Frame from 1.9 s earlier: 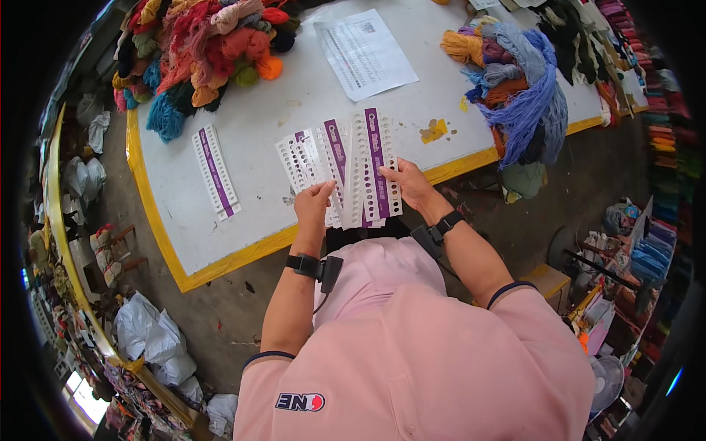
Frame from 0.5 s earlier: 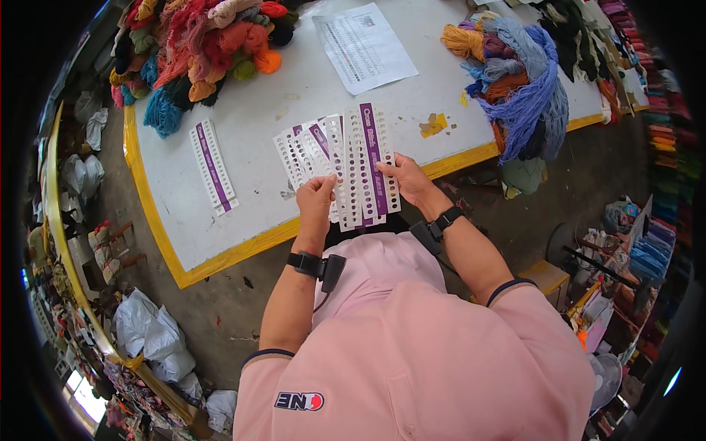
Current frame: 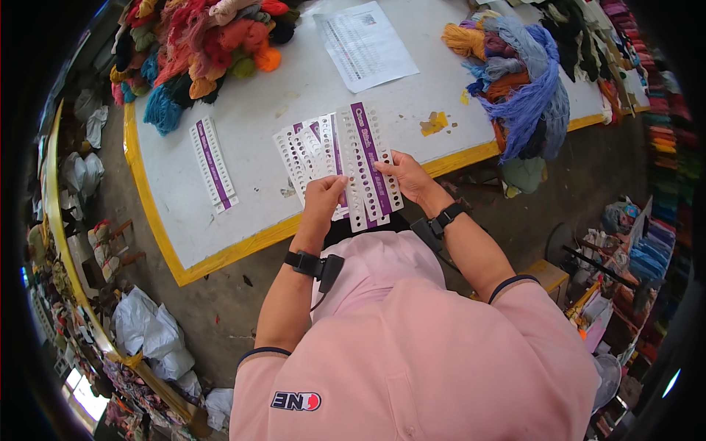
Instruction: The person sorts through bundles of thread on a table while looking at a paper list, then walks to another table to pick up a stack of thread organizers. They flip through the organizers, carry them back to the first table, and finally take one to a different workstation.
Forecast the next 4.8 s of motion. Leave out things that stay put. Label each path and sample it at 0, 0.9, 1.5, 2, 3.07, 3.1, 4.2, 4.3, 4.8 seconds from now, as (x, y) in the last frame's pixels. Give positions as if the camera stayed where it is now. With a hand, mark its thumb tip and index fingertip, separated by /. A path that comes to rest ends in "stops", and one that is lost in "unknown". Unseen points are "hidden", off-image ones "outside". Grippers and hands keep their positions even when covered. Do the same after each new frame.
fanned bunch of white and purple thread organizer cards: (362, 168) (366, 165) (360, 166) (360, 165) (360, 166) (360, 166) (353, 162) (346, 164) (340, 161)
left hand: (345, 177)/(348, 180) (329, 173)/(332, 177) (329, 170)/(331, 176) (337, 172)/(339, 179) (342, 172)/(343, 181) (341, 172)/(343, 181) (314, 176)/(315, 175) (308, 183)/(306, 180) (330, 191)/(309, 169)
right hand: (376, 163)/(371, 160) (377, 162)/(372, 160) (379, 161)/(373, 159) (375, 161)/(369, 159) (377, 162)/(371, 160) (377, 162)/(372, 160) (375, 158)/(371, 157) (375, 161)/(376, 159) (358, 179)/(340, 157)

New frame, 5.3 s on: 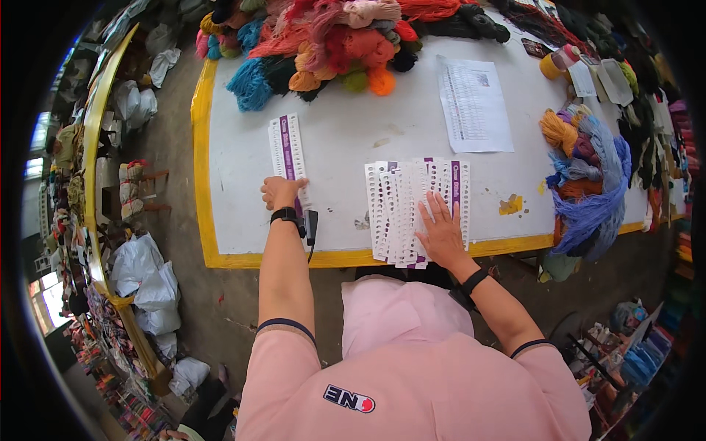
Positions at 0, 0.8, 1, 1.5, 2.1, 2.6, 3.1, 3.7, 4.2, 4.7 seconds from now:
narrow stack of white and purple thread organizer cards: (288, 160) (291, 253) (279, 332) outside outside outside outside outside outside outside
left hand: (301, 184)/(275, 187) (282, 264)/(282, 262) (287, 328)/(284, 322) outside outside outside outside outside outside outside
right hand: (418, 234)/(421, 205) (302, 197)/(298, 199) (263, 295)/(266, 293) (265, 423)/(263, 418) outside outside outside outside outside outside

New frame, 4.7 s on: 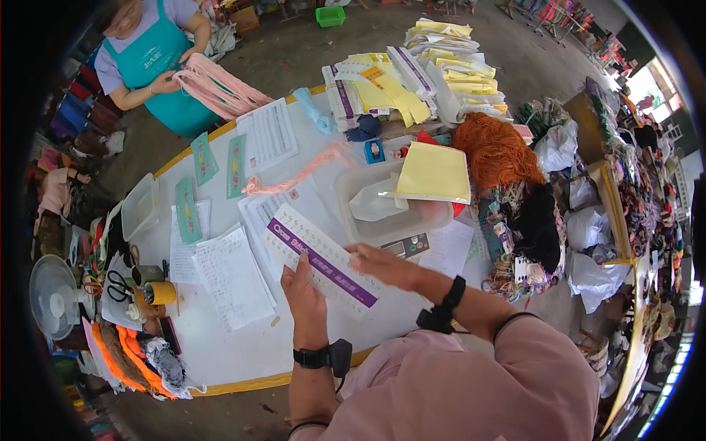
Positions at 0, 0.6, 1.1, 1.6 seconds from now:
narrow stack of white and purple thread organizer cards: (322, 262) (325, 253) (383, 137) (424, 96)
left hand: (305, 257)/(305, 246) (305, 245)/(311, 236) (291, 242)/(289, 233) (248, 320)/(239, 320)
right hand: (349, 266)/(343, 252) (366, 275)/(362, 268) (417, 173)/(406, 170) (437, 119)/(432, 116)

